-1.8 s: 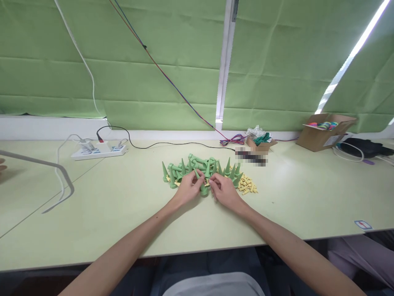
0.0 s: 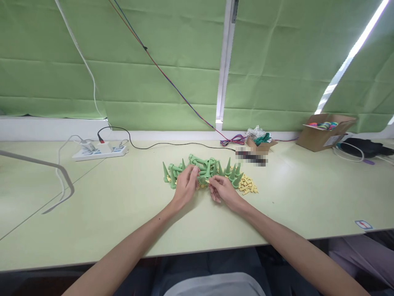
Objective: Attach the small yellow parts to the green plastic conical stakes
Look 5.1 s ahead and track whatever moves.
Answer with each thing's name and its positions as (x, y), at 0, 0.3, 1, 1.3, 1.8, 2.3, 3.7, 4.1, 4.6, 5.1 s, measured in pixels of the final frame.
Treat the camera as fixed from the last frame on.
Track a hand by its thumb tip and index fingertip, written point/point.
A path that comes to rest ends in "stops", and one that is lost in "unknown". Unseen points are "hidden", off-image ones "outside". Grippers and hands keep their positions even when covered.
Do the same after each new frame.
green plastic conical stake: (203, 180) (205, 178) (207, 182) (207, 179) (205, 176) (203, 178) (212, 176) (210, 177) stops
small yellow plastic part: (207, 181) (209, 178) (211, 177) (213, 178) (213, 176) hidden (214, 182) (214, 179) stops
left hand: (196, 169)/(200, 175) (200, 169)/(195, 185) (208, 175)/(202, 184) (206, 176)/(205, 183) (205, 173)/(202, 178) (201, 168)/(202, 190) (211, 184)/(210, 183) (210, 181)/(209, 179) (201, 170)/(200, 186) (207, 173)/(203, 193)
right hand: (208, 177)/(211, 187) (210, 176)/(213, 184) (212, 175)/(215, 184) (213, 174)/(216, 184) (214, 173)/(217, 181) (211, 176)/(213, 182) (213, 175)/(220, 187) (214, 172)/(217, 185) (215, 172)/(216, 183) (213, 175)/(215, 185)

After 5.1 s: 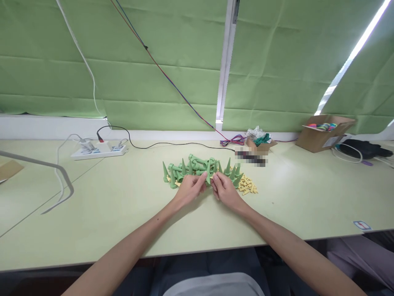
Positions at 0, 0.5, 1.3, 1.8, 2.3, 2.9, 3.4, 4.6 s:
left hand: (207, 173)/(203, 193) (211, 179)/(203, 190) (208, 180)/(202, 189) (207, 179)/(207, 174) (201, 168)/(204, 186) (206, 172)/(204, 187) (207, 173)/(206, 191) (213, 181)/(213, 178)

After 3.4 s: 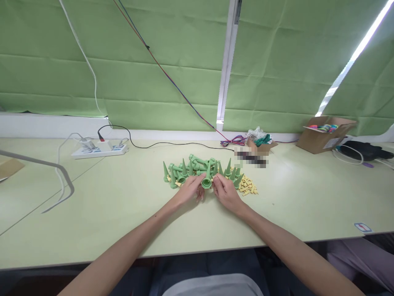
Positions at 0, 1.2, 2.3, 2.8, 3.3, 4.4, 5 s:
left hand: (207, 173)/(206, 192) (213, 181)/(213, 178) (211, 183)/(215, 178) (207, 173)/(206, 187) (212, 181)/(211, 181) (204, 184)/(212, 177) (208, 175)/(202, 191)

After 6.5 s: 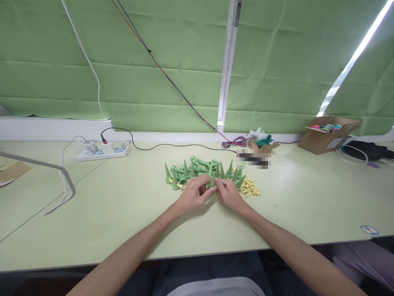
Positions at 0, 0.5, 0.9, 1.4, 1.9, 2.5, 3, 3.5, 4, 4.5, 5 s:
green plastic conical stake: (212, 182) (212, 182) (212, 182) (214, 185) (213, 181) (215, 174) (209, 182) (211, 182) stops
left hand: (216, 188)/(206, 193) (203, 172)/(205, 182) (210, 177)/(205, 193) (215, 183)/(207, 188) (215, 187)/(213, 180) (210, 177)/(210, 188) (208, 175)/(208, 193) (212, 184)/(208, 191) (212, 186)/(208, 186) (210, 187)/(213, 187) (211, 183)/(206, 184)

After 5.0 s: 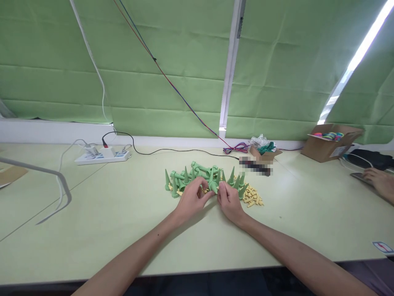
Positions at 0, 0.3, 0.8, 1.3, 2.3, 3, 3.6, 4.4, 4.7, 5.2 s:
left hand: (213, 191)/(207, 192) (210, 182)/(211, 197) (217, 195)/(211, 196) (215, 194)/(217, 186) (213, 183)/(212, 197) (215, 190)/(210, 195) (214, 192)/(209, 200) (215, 192)/(220, 189) (214, 191)/(216, 189) (216, 191)/(216, 191)

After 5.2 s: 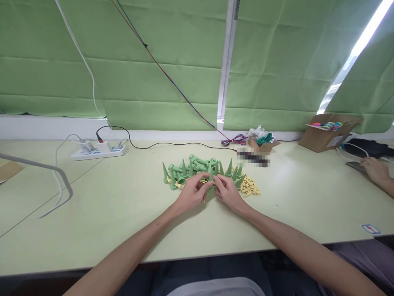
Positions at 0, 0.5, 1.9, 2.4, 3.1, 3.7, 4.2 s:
small yellow plastic part: hidden hidden (210, 182) (211, 189) stops
left hand: (213, 183)/(213, 183) (213, 181)/(211, 184) (213, 178)/(208, 185) (211, 176)/(208, 188) (210, 177)/(210, 187) (210, 177)/(210, 188) (208, 175)/(205, 184)
right hand: (213, 177)/(219, 187) (214, 179)/(220, 188) (211, 185)/(219, 192) (207, 191)/(217, 196) (207, 192)/(216, 198) (206, 193)/(214, 197) (207, 193)/(213, 193)

